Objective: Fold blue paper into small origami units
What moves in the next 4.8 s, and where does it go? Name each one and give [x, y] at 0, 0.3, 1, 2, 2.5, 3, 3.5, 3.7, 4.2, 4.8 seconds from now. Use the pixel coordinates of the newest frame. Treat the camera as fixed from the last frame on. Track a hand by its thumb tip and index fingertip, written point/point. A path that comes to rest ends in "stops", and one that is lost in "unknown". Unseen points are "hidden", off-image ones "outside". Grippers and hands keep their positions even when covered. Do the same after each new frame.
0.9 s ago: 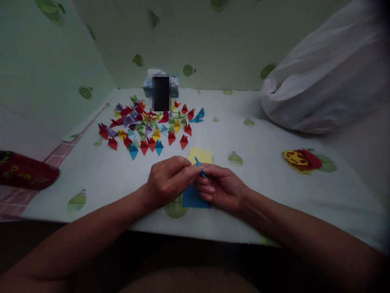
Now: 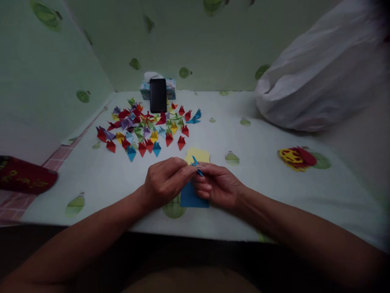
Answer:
left hand: [192, 172]/[197, 170] [193, 171]/[196, 169] [194, 173]/[197, 169] [194, 174]/[200, 168] [194, 174]/[197, 170] [193, 172]/[196, 172] [193, 176]/[195, 174] [191, 171]/[196, 168] [194, 170]/[196, 170] [190, 160]/[187, 151]
right hand: [195, 168]/[197, 171] [195, 169]/[197, 170] [196, 170]/[199, 171] [196, 168]/[201, 176] [195, 167]/[202, 175] [194, 166]/[201, 176] [193, 168]/[200, 177] [194, 167]/[201, 174] [195, 164]/[201, 172] [194, 159]/[197, 167]

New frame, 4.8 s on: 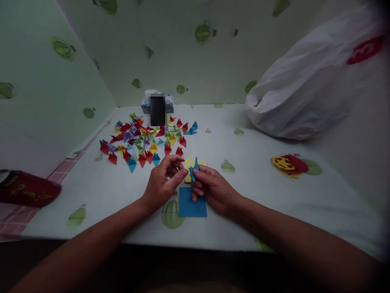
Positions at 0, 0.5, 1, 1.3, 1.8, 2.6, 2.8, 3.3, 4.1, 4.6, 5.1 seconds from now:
small blue origami piece: [194, 170] [189, 171] [190, 172] [194, 171] [192, 173] [188, 178] [189, 178] [190, 176] [190, 179] stops
left hand: [186, 170]/[184, 162] [186, 171]/[183, 168] [188, 174]/[187, 171] [192, 178]/[190, 177] [190, 177]/[188, 174] [186, 174]/[184, 171] [185, 176]/[186, 175] [186, 174]/[186, 176] [191, 176]/[187, 175] [193, 176]/[189, 178] [195, 179]/[188, 182]

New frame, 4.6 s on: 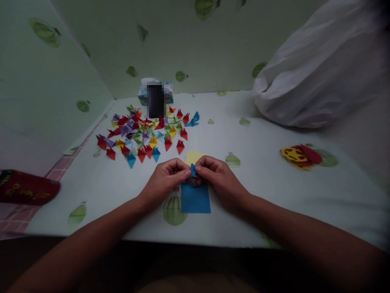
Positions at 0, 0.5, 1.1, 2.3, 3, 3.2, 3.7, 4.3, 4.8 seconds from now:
left hand: [195, 172]/[191, 173] [197, 175]/[190, 178] [197, 172]/[193, 176] [186, 162]/[186, 159] [191, 169]/[188, 173] [191, 171]/[186, 178] [190, 170]/[187, 171] [190, 173]/[191, 178] [192, 171]/[190, 172]
right hand: [193, 166]/[198, 173] [191, 168]/[199, 176] [192, 167]/[199, 176] [191, 169]/[199, 173] [191, 173]/[198, 180] [190, 178]/[198, 184] [190, 169]/[196, 173] [191, 170]/[195, 172] [193, 170]/[199, 177]

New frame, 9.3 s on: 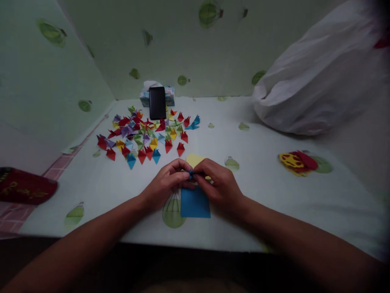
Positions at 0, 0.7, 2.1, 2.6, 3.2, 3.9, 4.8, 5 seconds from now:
right hand: [197, 175]/[195, 180] [196, 174]/[196, 178] [192, 176]/[194, 170] [194, 173]/[198, 176] [195, 173]/[198, 176] [194, 172]/[197, 175] [195, 172]/[199, 177] [195, 173]/[199, 178]

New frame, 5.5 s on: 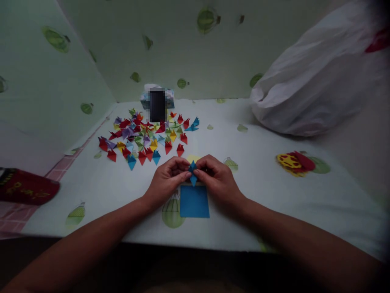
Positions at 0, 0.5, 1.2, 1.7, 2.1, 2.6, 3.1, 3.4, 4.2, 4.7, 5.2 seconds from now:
small blue origami piece: [193, 174] [191, 171] [196, 162] [195, 145] [193, 134] stops
blue square paper sheet: [194, 202] [194, 202] [194, 202] [194, 202] [194, 202] [194, 202] [194, 202] [194, 202] [194, 199] [197, 170] [199, 172]
left hand: [192, 174]/[189, 167] [192, 174]/[187, 168] [181, 161]/[180, 159] [174, 158]/[175, 156] [173, 156]/[175, 155] [174, 157]/[175, 156] [191, 177]/[194, 164] [190, 178]/[194, 166] [186, 167]/[189, 164] [191, 174]/[189, 154] [196, 184]/[193, 158]
right hand: [196, 171]/[198, 174] [194, 173]/[195, 172] [201, 162]/[200, 163] [201, 145]/[200, 146] [198, 133]/[195, 133] [206, 133]/[203, 132] [199, 185]/[194, 160] [205, 177]/[197, 161] [205, 191]/[204, 187] [196, 173]/[196, 153] [198, 184]/[187, 156]

